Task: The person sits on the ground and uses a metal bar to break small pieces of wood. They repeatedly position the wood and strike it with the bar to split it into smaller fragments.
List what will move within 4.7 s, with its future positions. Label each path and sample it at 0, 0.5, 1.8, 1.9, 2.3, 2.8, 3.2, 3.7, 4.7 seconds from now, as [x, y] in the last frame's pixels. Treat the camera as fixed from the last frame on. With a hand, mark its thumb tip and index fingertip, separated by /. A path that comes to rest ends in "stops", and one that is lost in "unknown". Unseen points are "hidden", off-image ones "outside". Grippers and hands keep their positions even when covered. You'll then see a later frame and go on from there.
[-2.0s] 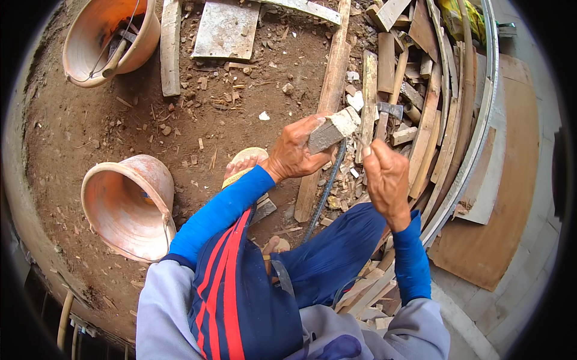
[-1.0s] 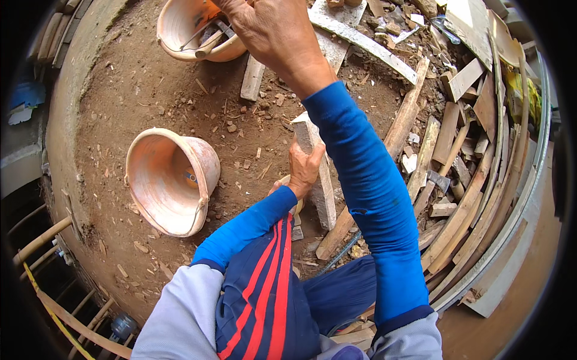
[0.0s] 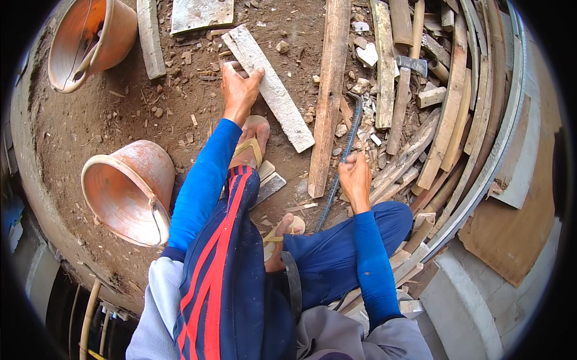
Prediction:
ribbed steel crowbar: [341, 168] [349, 181] [376, 129] [383, 135] [391, 144] [389, 122] [371, 63] [255, 5] [337, 57]
small split piece of wood: [265, 170] [265, 170] [270, 191] [269, 194] [280, 107] [258, 79] [259, 77] [261, 75] [265, 79]
left hand: [261, 70]/[243, 67] [256, 80]/[246, 80] [277, 174]/[276, 167] [280, 173]/[277, 166] [252, 100]/[248, 101] [238, 81]/[240, 79] [237, 80]/[240, 77] [238, 79]/[240, 75] [246, 82]/[247, 79]
right hand: [342, 165]/[350, 163] [338, 192]/[344, 187] [381, 145]/[387, 114] [388, 147]/[388, 120] [404, 173]/[402, 138] [408, 137]/[393, 105] [388, 63]/[376, 51] [272, 11]/[311, 22] [352, 43]/[350, 42]

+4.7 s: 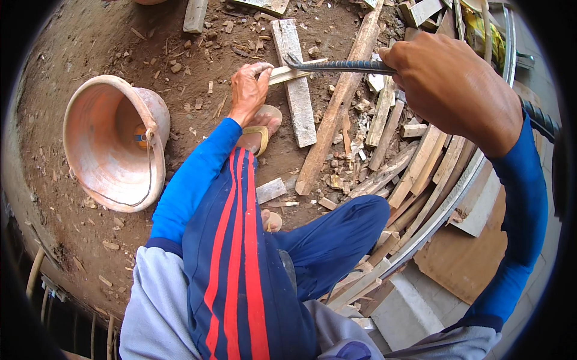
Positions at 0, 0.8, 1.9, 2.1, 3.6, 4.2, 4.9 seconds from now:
ribbed steel crowbar: [401, 69] [411, 97] [396, 136] [399, 141] [410, 150] [381, 161] [405, 149]
small split piece of wood: [290, 72] [298, 84] [306, 72] [314, 72] [297, 77] [284, 74] [299, 73]
left hand: [270, 69]/[270, 67] [277, 78]/[281, 78] [293, 84]/[300, 36] [303, 83]/[310, 38] [285, 92]/[269, 50] [281, 91]/[266, 49] [287, 90]/[274, 46]
right hand: [411, 65]/[406, 64] [430, 101]/[410, 78] [399, 146]/[396, 120] [399, 152]/[397, 129] [430, 180]/[425, 153] [403, 201]/[398, 171] [420, 173]/[412, 149]

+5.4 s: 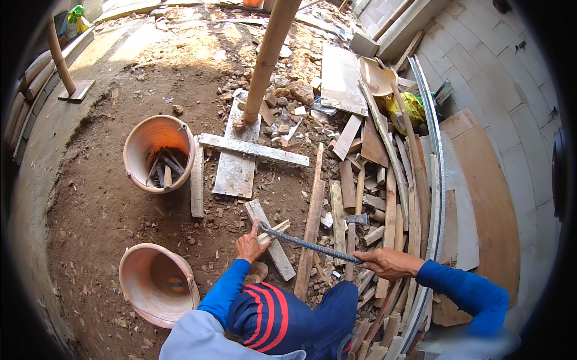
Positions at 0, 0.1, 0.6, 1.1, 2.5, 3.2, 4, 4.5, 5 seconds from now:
ribbed steel crowbar: [347, 257] [346, 258] [340, 272] [335, 285] [329, 279] [333, 270] [357, 271] [331, 269] [332, 254]
small split piece of wood: [272, 232] [272, 234] [265, 233] [265, 235] [261, 234] [261, 234] [261, 234] [261, 234] [285, 236]
empty pale orange bucket: [159, 284] [159, 284] [159, 284] [159, 284] [159, 284] [159, 284] [104, 267] [139, 267] [139, 267]
left hand: [270, 244]/[255, 217] [269, 245]/[255, 217] [265, 249]/[249, 221] [260, 246]/[248, 223] [196, 172]/[195, 174] [195, 297]/[178, 281] [115, 300]/[104, 290] [236, 265]/[231, 249] [285, 260]/[279, 250]
right hand: [363, 265]/[354, 254] [364, 268]/[355, 257] [359, 297]/[352, 280] [347, 304]/[342, 284] [353, 295]/[350, 284] [352, 287]/[355, 282] [356, 285]/[357, 287] [341, 303]/[343, 306] [305, 258]/[308, 249]

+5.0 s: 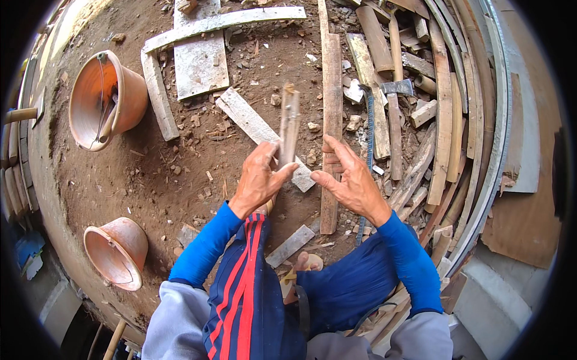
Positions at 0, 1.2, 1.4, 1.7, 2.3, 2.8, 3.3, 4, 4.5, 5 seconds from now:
long white cement-coated board: [224, 20] [249, 8] [271, 12] [295, 66] [334, 99] [310, 122] [288, 114] [292, 86] [293, 111] [302, 84]
narrow grey wooden batten: [158, 95] [143, 77] [145, 78] [163, 90] [215, 73] [207, 122] [211, 134] [194, 84] [198, 102] [177, 79]
left hand: [295, 166]/[285, 151] [279, 16]/outside [281, 24]/outside [278, 72]/[300, 42] [226, 84]/[197, 57] [228, 98]/[216, 86] [218, 91]/[222, 97] [208, 57]/[190, 45] [214, 77]/[220, 71] [208, 63]/[205, 52]
right hand: [323, 165]/[328, 146] [439, 227]/[447, 215] [392, 175]/[400, 156] [414, 132]/[417, 108] [419, 156]/[410, 149] [377, 214]/[363, 206] [351, 222]/[344, 222] [331, 187]/[333, 187] [348, 236]/[324, 221] [342, 177]/[346, 177]

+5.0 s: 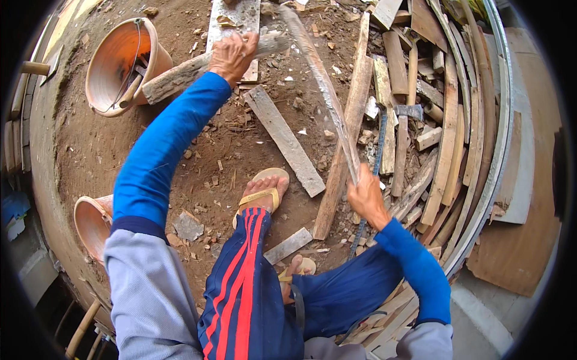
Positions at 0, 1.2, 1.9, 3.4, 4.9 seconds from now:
long white cement-coated board: [330, 94] [279, 114] [248, 137] [257, 141] [207, 109]
narrow grey wooden batten: [212, 63] [205, 149] stops
hatchet with wooden handle: [401, 148] [401, 148] [403, 152] [315, 140] [366, 142]
left hand: [243, 56]/[243, 45] [278, 93]/[285, 92] [238, 133]/[243, 133] [278, 140]/[260, 125] [176, 86]/[221, 76]
right hand: [351, 186]/[355, 186] [344, 164]/[340, 161] [381, 194]/[386, 193] [327, 173]/[337, 160] [362, 167]/[368, 164]

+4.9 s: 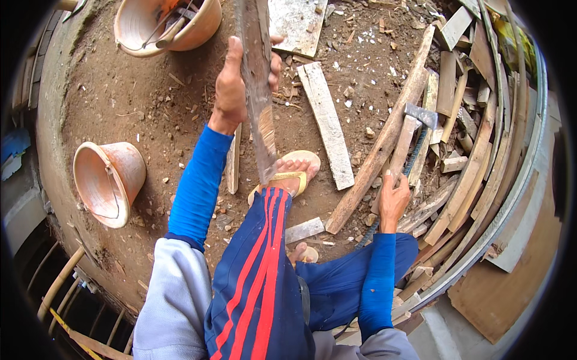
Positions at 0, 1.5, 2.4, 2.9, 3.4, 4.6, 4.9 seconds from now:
long white cement-coated board: [257, 72] [309, 142] [298, 161] [278, 140] [286, 135] [294, 132] [293, 131]
left hand: [227, 38]/[280, 40] [295, 171]/[291, 149] [293, 185]/[288, 166] [280, 133]/[274, 140] [300, 125]/[292, 122] [308, 131]/[300, 125] [307, 132]/[299, 129]
right hand: [391, 171]/[397, 170] [324, 147]/[327, 144] [317, 160]/[319, 157] [403, 163]/[409, 160] [368, 144]/[370, 142] [319, 127]/[324, 136] [322, 124]/[327, 135]

